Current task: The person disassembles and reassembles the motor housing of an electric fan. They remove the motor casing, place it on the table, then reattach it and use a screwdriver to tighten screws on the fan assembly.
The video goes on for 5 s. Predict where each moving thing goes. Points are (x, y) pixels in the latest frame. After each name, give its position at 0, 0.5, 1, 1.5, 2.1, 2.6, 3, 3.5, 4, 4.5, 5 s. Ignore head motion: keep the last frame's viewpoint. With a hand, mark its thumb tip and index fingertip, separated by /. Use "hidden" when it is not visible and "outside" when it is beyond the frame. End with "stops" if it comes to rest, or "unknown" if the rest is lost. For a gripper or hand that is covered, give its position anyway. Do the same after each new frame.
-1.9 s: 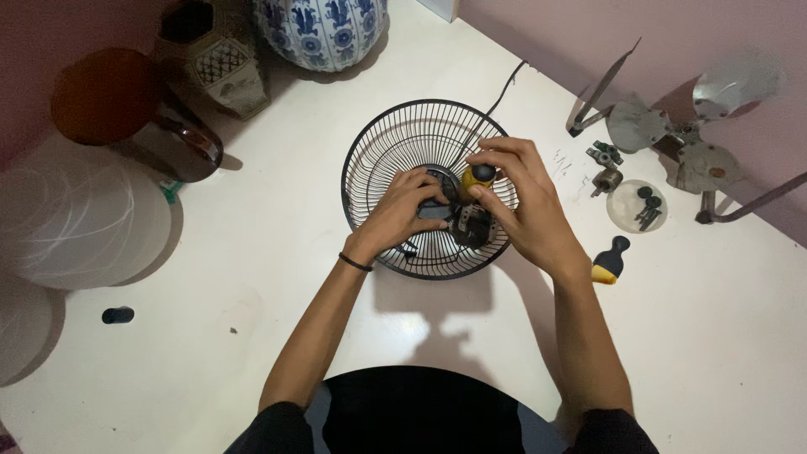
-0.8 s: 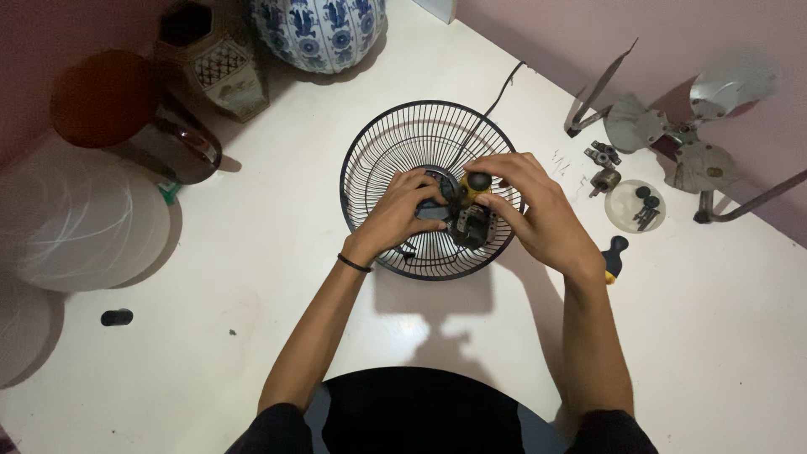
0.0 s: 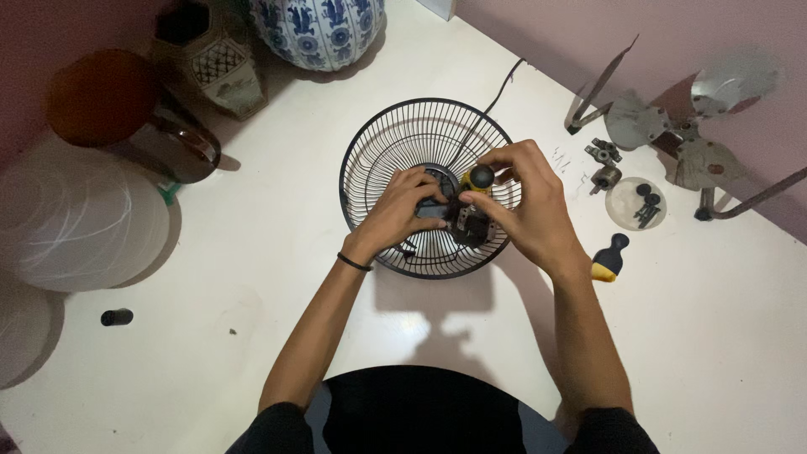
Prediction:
right hand: (461, 200)/(481, 164) (473, 197)/(475, 162) (459, 195)/(476, 156) (460, 197)/(479, 161) (467, 198)/(478, 161) (480, 188)/(480, 151) (461, 203)/(464, 165) (457, 210)/(466, 163) (466, 200)/(469, 165) (460, 199)/(477, 159) (464, 204)/(473, 166)

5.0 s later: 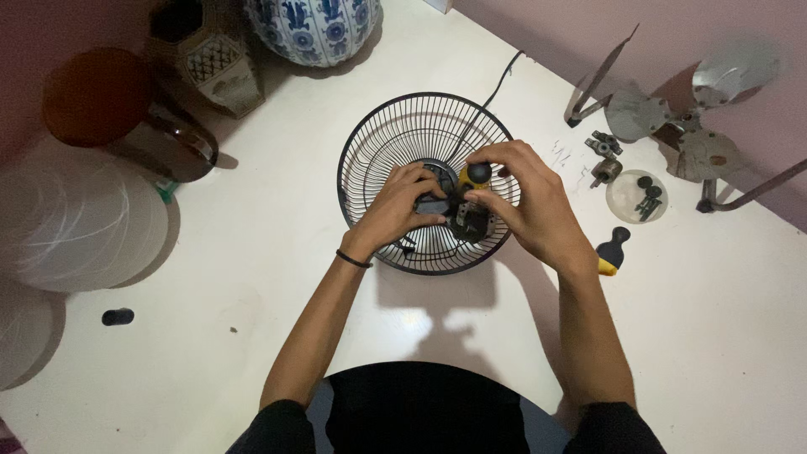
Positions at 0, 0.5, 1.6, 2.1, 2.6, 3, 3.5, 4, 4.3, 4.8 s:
right hand: (465, 198)/(473, 160) (462, 195)/(468, 159) (466, 193)/(468, 158) (465, 202)/(466, 165) (459, 194)/(464, 161) (458, 199)/(471, 158) (470, 199)/(469, 167) (458, 207)/(474, 166) (463, 207)/(457, 168) (463, 191)/(469, 155)

